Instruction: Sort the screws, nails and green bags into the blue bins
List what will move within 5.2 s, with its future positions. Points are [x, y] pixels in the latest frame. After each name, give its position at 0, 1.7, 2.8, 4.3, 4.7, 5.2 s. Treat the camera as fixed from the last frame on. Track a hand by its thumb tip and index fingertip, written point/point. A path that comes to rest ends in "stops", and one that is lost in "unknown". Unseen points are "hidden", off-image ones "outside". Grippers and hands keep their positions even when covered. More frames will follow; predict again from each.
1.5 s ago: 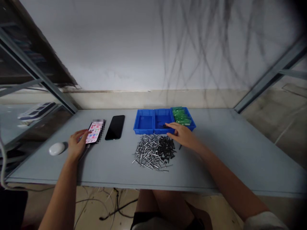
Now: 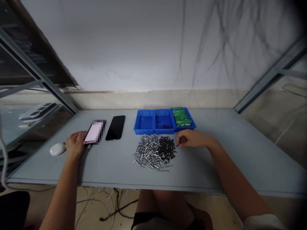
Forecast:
black screw: [177, 146] [168, 124] hidden hidden hidden hidden
left hand: [82, 132]/[87, 132] [88, 132]/[92, 134] [92, 134]/[93, 132] [90, 137]/[89, 129] [93, 136]/[90, 130] [91, 135]/[91, 130]
right hand: [180, 146]/[178, 146] [170, 125]/[167, 124] [174, 148]/[173, 146] [177, 154]/[177, 152] [177, 152]/[177, 151] [175, 152]/[176, 150]

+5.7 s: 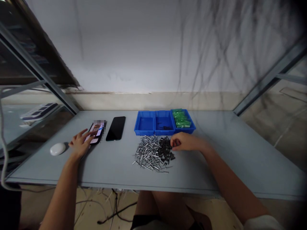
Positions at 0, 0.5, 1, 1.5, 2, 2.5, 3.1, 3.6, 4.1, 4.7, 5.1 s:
black screw: [171, 148] [171, 143] [167, 130] [166, 129] [167, 129] hidden hidden hidden hidden hidden hidden
black screw: hidden hidden hidden hidden hidden hidden [171, 144] [170, 130] [167, 128] hidden hidden
left hand: [93, 135]/[94, 133] [92, 134]/[92, 131] [93, 134]/[92, 131] [93, 134]/[92, 131] [93, 134]/[93, 130] [92, 132]/[90, 129] [107, 116]/[106, 113] [134, 118]/[134, 117] [139, 121]/[138, 118] stops
right hand: [174, 150]/[172, 149] [172, 144]/[172, 145] [168, 131]/[167, 131] [169, 128]/[168, 129] [169, 129]/[168, 129] [171, 149]/[175, 149] [173, 144]/[174, 146] [170, 131]/[170, 133] [169, 128]/[169, 130] [169, 133]/[168, 134] [171, 147]/[173, 147]

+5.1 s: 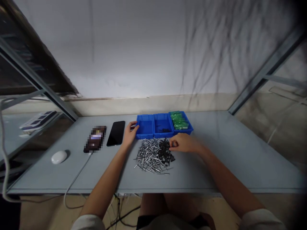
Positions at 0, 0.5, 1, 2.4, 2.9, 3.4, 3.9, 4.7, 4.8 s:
black screw: hidden [171, 150] [168, 140] [166, 131] hidden hidden hidden hidden hidden
black screw: hidden hidden hidden hidden hidden [166, 143] [165, 139] [168, 130] [167, 130]
right hand: [171, 149]/[172, 149] [173, 151]/[173, 151] [169, 141]/[169, 141] [169, 132]/[167, 132] [167, 144]/[166, 141] [169, 144]/[167, 143] [167, 140]/[166, 141] [170, 131]/[171, 132] [169, 131]/[171, 131]

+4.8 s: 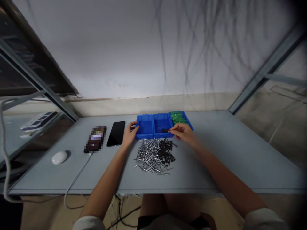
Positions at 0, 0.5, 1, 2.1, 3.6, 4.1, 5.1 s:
black screw: hidden hidden hidden [167, 145] [166, 132] [166, 130] hidden
left hand: [139, 126]/[138, 123] [101, 143]/[96, 137] [100, 155]/[91, 149] [98, 157]/[88, 150] unknown
right hand: [169, 131]/[171, 131] [170, 130]/[171, 131] [168, 133]/[166, 132] [169, 147]/[168, 146] [168, 132]/[168, 131] [169, 131]/[168, 131] [167, 143]/[164, 143]

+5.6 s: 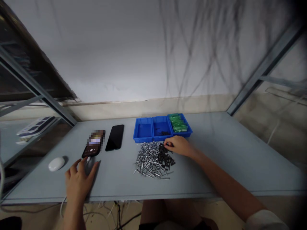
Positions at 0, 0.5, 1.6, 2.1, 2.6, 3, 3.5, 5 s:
black screw: [164, 145] [164, 142] [168, 133] hidden hidden hidden hidden hidden
black screw: hidden hidden hidden hidden hidden hidden [165, 150] [166, 134]
left hand: [97, 164]/[88, 157] [97, 164]/[87, 157] [96, 164]/[86, 157] [97, 164]/[88, 156] [100, 158]/[92, 152] [104, 153]/[97, 149] [103, 154]/[96, 149] [102, 155]/[93, 146]
right hand: [167, 146]/[165, 147] [166, 144]/[166, 145] [170, 132]/[170, 133] [166, 140]/[164, 139] [165, 156]/[164, 154] [168, 153]/[166, 154] [167, 151]/[167, 153] [168, 134]/[170, 134]

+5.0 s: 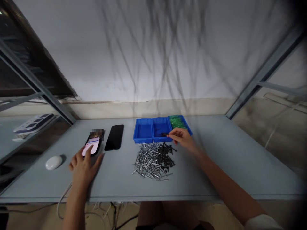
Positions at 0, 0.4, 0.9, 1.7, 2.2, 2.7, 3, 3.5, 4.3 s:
black screw: hidden hidden hidden hidden hidden hidden [166, 151] [164, 146] [164, 135]
left hand: [101, 154]/[92, 145] [100, 155]/[92, 147] [98, 151]/[87, 145] [95, 142]/[88, 141] [95, 142]/[89, 140] [94, 143]/[89, 141] stops
right hand: [168, 135]/[170, 136] [168, 136]/[166, 135] [165, 148]/[162, 146] [165, 153]/[164, 153] [167, 152]/[165, 153] [167, 152]/[164, 151] [167, 151]/[166, 152] [165, 147]/[165, 149] [165, 137]/[165, 137]

